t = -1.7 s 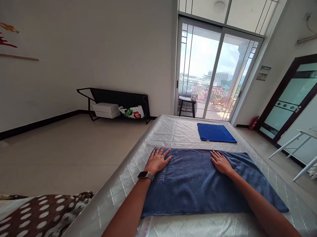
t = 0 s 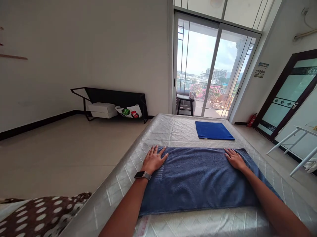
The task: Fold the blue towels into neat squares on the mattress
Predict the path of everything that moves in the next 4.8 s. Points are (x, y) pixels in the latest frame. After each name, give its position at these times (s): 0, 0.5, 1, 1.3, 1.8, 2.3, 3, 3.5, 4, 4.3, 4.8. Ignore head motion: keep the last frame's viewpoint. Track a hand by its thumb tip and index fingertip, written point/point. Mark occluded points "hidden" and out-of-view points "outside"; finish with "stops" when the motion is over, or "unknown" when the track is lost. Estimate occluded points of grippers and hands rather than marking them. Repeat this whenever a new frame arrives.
left hand: (167, 154)/(164, 146) (168, 154)/(164, 147) (168, 154)/(164, 147) (168, 154)/(164, 147) (167, 154)/(163, 147) (171, 153)/(169, 146) (180, 158)/(178, 151) (167, 153)/(165, 147) stops
right hand: (225, 153)/(224, 148) (239, 152)/(240, 149) (205, 153)/(203, 147) (205, 156)/(204, 150) (238, 154)/(237, 149) (223, 153)/(222, 146) (218, 155)/(217, 149) (236, 154)/(236, 150) (235, 152)/(236, 148) (235, 151)/(236, 148) (192, 157)/(193, 150)

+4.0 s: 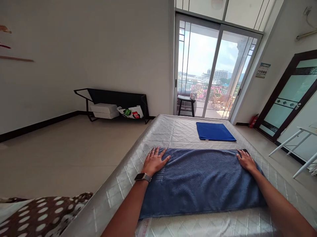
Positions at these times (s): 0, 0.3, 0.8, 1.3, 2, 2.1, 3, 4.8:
right hand: (237, 153)/(237, 150) (237, 153)/(238, 149) (193, 159)/(194, 151) (237, 155)/(238, 150) (190, 162)/(190, 154) (189, 164)/(189, 155) (225, 161)/(223, 153) (248, 178)/(245, 169)

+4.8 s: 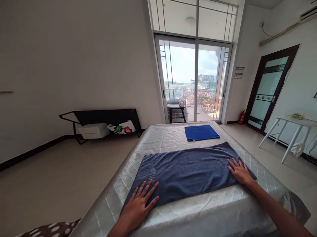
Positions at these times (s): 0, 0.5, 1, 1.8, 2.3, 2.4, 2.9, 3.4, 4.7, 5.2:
dark grey-blue towel: (191, 173) (191, 173) (191, 173) (197, 167) (197, 164) (194, 164) (189, 169) (175, 172) (166, 178) (162, 171)
right hand: (228, 166)/(227, 160) (236, 166)/(233, 159) (238, 169)/(240, 162) (246, 167)/(246, 168) (230, 168)/(229, 167) (226, 170)/(226, 168) (218, 170)/(218, 170) (149, 188)/(145, 184) (184, 146)/(186, 151) (183, 138)/(186, 136)

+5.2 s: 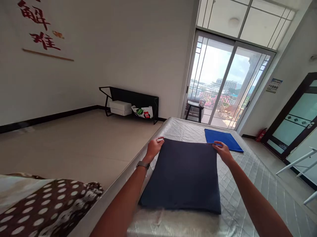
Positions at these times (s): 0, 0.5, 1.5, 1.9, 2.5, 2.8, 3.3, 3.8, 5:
dark grey-blue towel: (185, 174) (283, 221) (209, 192) (207, 185) stops
left hand: (164, 140)/(164, 139) (172, 120)/(169, 117) (182, 151)/(184, 153) (180, 150)/(181, 150) (180, 152)/(183, 152) (180, 152)/(183, 148) (188, 161)/(186, 154) (196, 156)/(192, 153) (187, 157)/(183, 151)
right hand: (211, 144)/(212, 142) (277, 145)/(265, 139) (228, 160)/(227, 158) (224, 157)/(222, 154) (219, 164)/(218, 158) stops

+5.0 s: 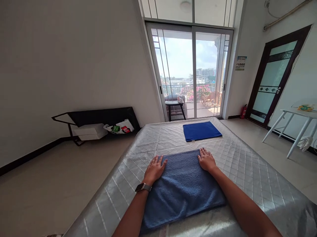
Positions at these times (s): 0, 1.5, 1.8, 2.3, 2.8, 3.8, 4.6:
left hand: (165, 160)/(162, 155) (165, 160)/(159, 156) (166, 160)/(160, 155) (190, 164)/(187, 157) (172, 183)/(165, 173) (197, 193)/(191, 178) (162, 206)/(159, 191)
right hand: (198, 155)/(200, 148) (198, 155)/(199, 148) (198, 154)/(199, 148) (203, 178)/(203, 166) (202, 177)/(203, 166) (205, 186)/(205, 173) (207, 188)/(207, 174)

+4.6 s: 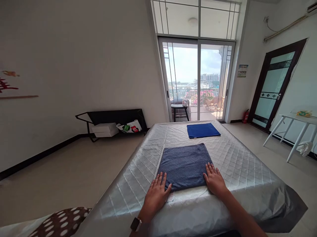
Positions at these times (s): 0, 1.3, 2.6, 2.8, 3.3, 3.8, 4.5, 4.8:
right hand: (204, 173)/(204, 164) (205, 174)/(205, 165) (204, 173)/(204, 164) (204, 174)/(205, 165) (198, 155)/(199, 149) (199, 157)/(200, 150) (197, 152)/(199, 148) (195, 149)/(197, 144)

